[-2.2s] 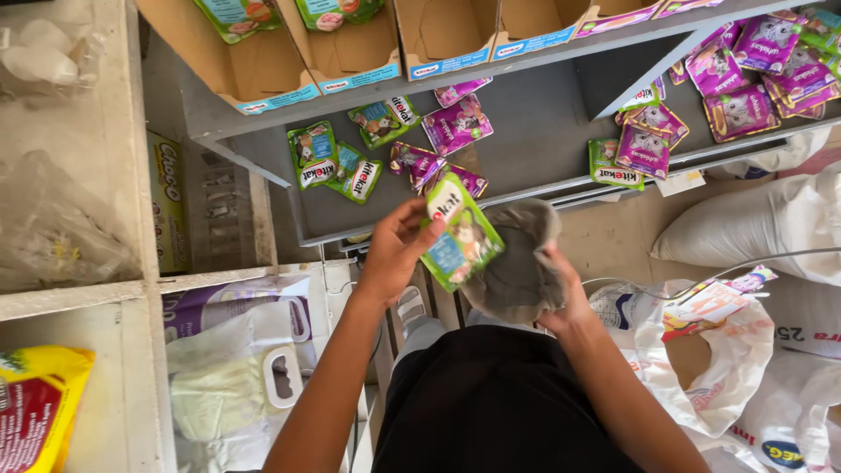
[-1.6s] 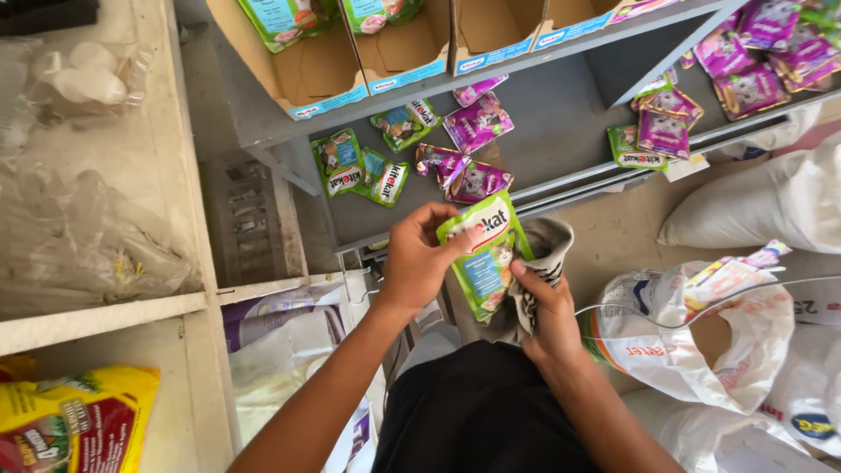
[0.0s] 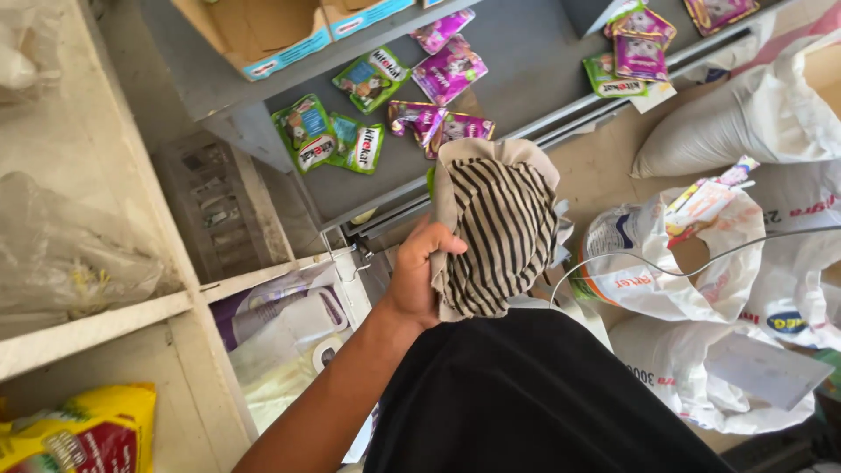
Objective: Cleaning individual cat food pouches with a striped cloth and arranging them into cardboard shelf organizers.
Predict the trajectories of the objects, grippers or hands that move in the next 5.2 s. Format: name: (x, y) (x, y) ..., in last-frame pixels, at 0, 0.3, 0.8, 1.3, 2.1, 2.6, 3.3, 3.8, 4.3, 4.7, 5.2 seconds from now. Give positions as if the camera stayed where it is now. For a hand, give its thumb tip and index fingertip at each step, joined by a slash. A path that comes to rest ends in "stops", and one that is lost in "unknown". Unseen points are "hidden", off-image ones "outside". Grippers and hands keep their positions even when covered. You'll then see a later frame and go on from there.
green Kitekat cat food pouch: (432, 181) (439, 178) (432, 176) (449, 168) (486, 150) (471, 140) (481, 165) (489, 145) (488, 142) (495, 140) (476, 146)
striped cloth: (495, 230) (501, 230) (499, 231) (494, 211) (477, 235) (489, 220) (483, 238) (480, 233) (498, 206) (471, 232) (467, 224)
left hand: (455, 251)/(471, 209) (458, 252)/(472, 208) (453, 251)/(473, 210) (410, 179)/(473, 166) (386, 195)/(479, 174) (371, 194)/(484, 166) (364, 179)/(473, 178) (393, 185)/(501, 176) (392, 187)/(509, 162) (389, 182)/(493, 163) (378, 178)/(485, 172)

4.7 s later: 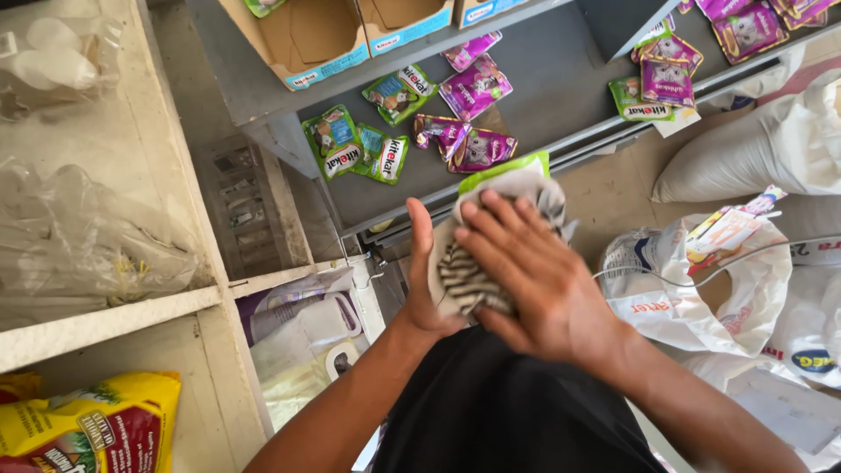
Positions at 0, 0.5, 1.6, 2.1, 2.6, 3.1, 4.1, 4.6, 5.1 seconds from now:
green Kitekat cat food pouch: (507, 175) (491, 179) (495, 184) (468, 190) (482, 192) (486, 179) (484, 206) (459, 199) (463, 196)
striped cloth: (484, 256) (480, 248) (491, 253) (493, 234) (504, 244) (489, 249) (492, 289) (497, 278) (516, 253)
left hand: (408, 207)/(505, 196) (398, 202)/(498, 202) (412, 214)/(509, 207) (415, 211)/(500, 191) (404, 202)/(497, 192) (411, 209)/(501, 205) (444, 208)/(521, 184) (427, 193)/(477, 147) (418, 187)/(481, 143)
right hand: (475, 308)/(463, 229) (475, 299)/(474, 214) (483, 306)/(486, 219) (491, 287)/(484, 201) (493, 285)/(500, 203) (496, 297)/(482, 213) (479, 341)/(469, 269) (486, 332)/(482, 259) (513, 304)/(507, 232)

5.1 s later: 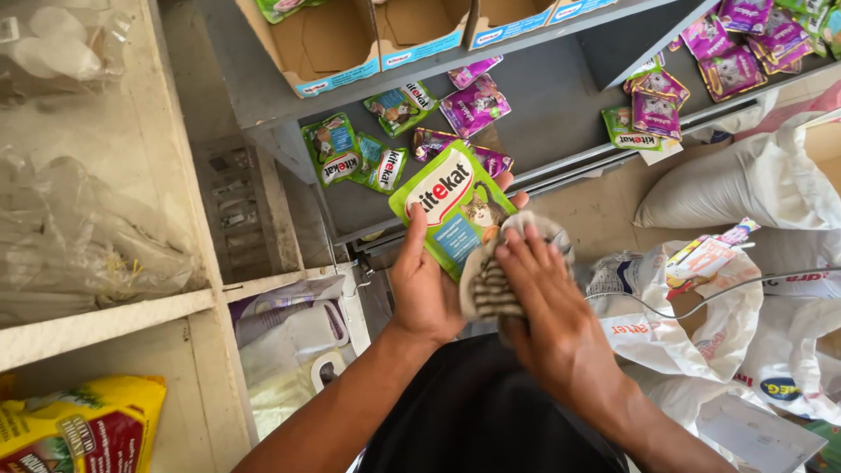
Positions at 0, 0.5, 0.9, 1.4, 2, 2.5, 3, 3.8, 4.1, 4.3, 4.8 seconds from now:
green Kitekat cat food pouch: (459, 214) (457, 220) (462, 220) (460, 224) (472, 226) (482, 218) (478, 217) (487, 215) (491, 212) (514, 197) (491, 189)
striped cloth: (510, 271) (510, 273) (499, 298) (513, 283) (544, 266) (512, 269) (503, 297) (509, 263) (518, 255) (505, 278) (510, 239)
left hand: (415, 205)/(476, 163) (413, 208)/(476, 169) (416, 208)/(480, 168) (416, 210)/(480, 173) (425, 208)/(494, 185) (406, 211)/(509, 206) (397, 214)/(497, 202) (419, 225)/(522, 227) (424, 229)/(525, 225) (414, 228)/(514, 231) (401, 213)/(505, 205)
right hand: (507, 321)/(502, 250) (512, 318)/(506, 250) (511, 340)/(490, 274) (514, 328)/(511, 256) (561, 306)/(550, 240) (517, 316)/(497, 256) (509, 335)/(487, 278) (495, 306)/(494, 230) (498, 293)/(507, 215) (476, 322)/(479, 250) (493, 284)/(502, 204)

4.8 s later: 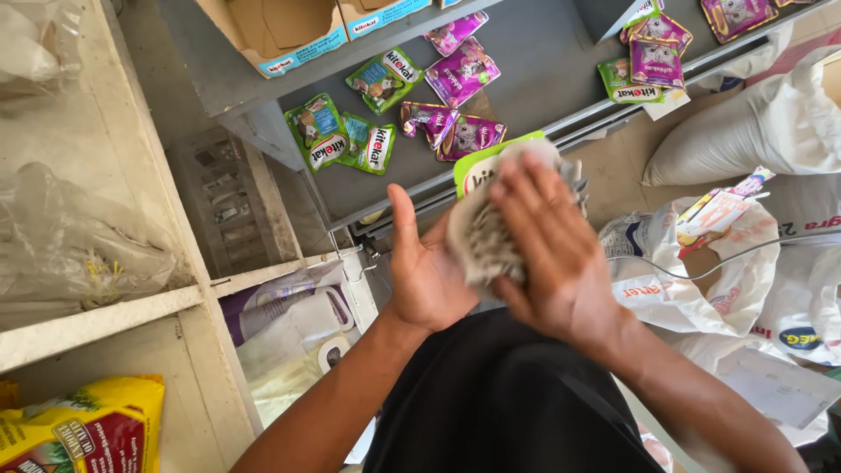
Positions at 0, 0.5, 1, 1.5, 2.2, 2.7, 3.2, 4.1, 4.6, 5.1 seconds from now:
green Kitekat cat food pouch: (486, 168) (474, 172) (504, 162) (491, 166) (498, 162) (481, 176) (461, 186) (455, 176) (517, 170) (491, 229)
striped cloth: (505, 221) (498, 222) (491, 254) (511, 226) (487, 248) (513, 219) (497, 268) (485, 223) (477, 249) (539, 268)
left hand: (392, 195)/(501, 185) (403, 197)/(504, 185) (405, 201)/(510, 197) (398, 204)/(504, 185) (402, 201)/(505, 199) (418, 203)/(510, 194) (390, 193)/(462, 165) (390, 201)/(479, 183) (412, 215)/(485, 212) (462, 206)/(482, 199)
right hand: (487, 268)/(496, 184) (482, 271)/(483, 187) (467, 305)/(465, 222) (492, 272)/(501, 184) (470, 298)/(473, 214) (492, 272)/(494, 182) (494, 306)/(475, 244) (473, 258)/(474, 183) (460, 298)/(452, 217) (503, 242)/(517, 272)

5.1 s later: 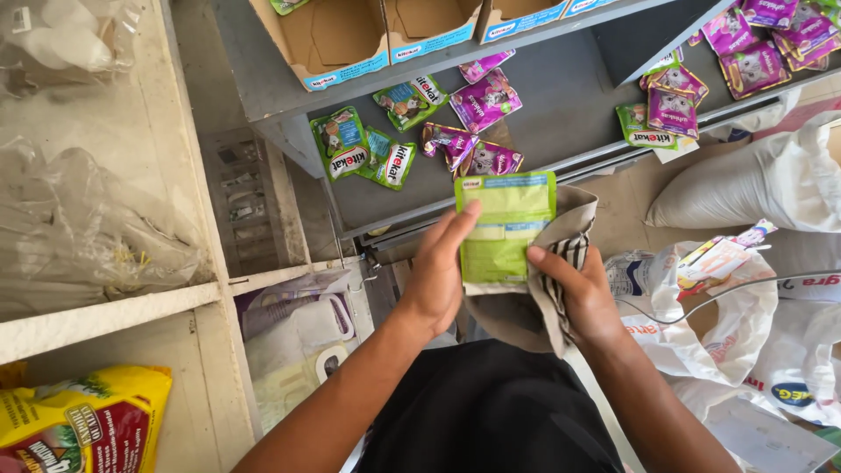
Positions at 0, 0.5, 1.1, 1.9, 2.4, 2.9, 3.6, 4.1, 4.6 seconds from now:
green Kitekat cat food pouch: (506, 231) (483, 224) (466, 176) (420, 209) (453, 191) (487, 172) (455, 197) (479, 179) (481, 169)
striped cloth: (555, 273) (621, 232) (465, 260) (485, 256) (482, 261) (476, 256) (505, 220) (478, 259) (478, 251)
left hand: (478, 207)/(499, 199) (445, 199)/(505, 173) (410, 208)/(493, 197) (401, 232)/(471, 211) (407, 238)/(488, 213) (401, 230)/(489, 212) (408, 227)/(506, 198) (396, 223)/(491, 199) (404, 220)/(489, 206)
right hand: (518, 246)/(531, 276) (660, 216)/(635, 227) (459, 312)/(438, 235) (566, 440)/(558, 366) (469, 321)/(468, 237) (462, 328)/(442, 245) (490, 271)/(491, 191) (487, 317)/(466, 232) (471, 321)/(444, 240)

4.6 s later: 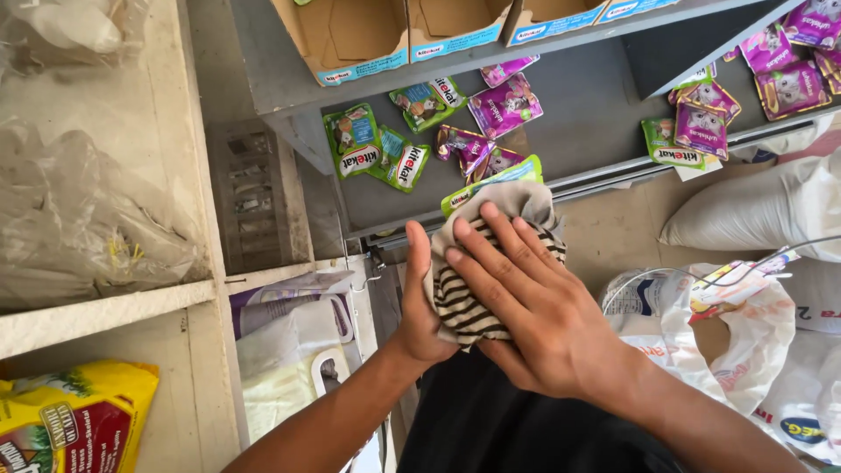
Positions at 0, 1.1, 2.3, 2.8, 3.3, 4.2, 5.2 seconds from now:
green Kitekat cat food pouch: (493, 183) (483, 188) (461, 211) (459, 214) (489, 215) (501, 185) (477, 228)
striped cloth: (489, 267) (496, 249) (512, 281) (520, 269) (636, 239) (503, 271) (516, 232)
left hand: (411, 230)/(499, 221) (403, 223)/(504, 207) (429, 212)/(491, 172) (426, 214)/(486, 170) (432, 213)/(487, 182) (411, 220)/(510, 215) (421, 222)/(525, 204)
right hand: (477, 337)/(456, 254) (493, 302)/(485, 219) (513, 327)/(500, 261) (525, 319)/(507, 251) (644, 262)/(639, 193) (493, 318)/(470, 257) (507, 280)/(501, 201)

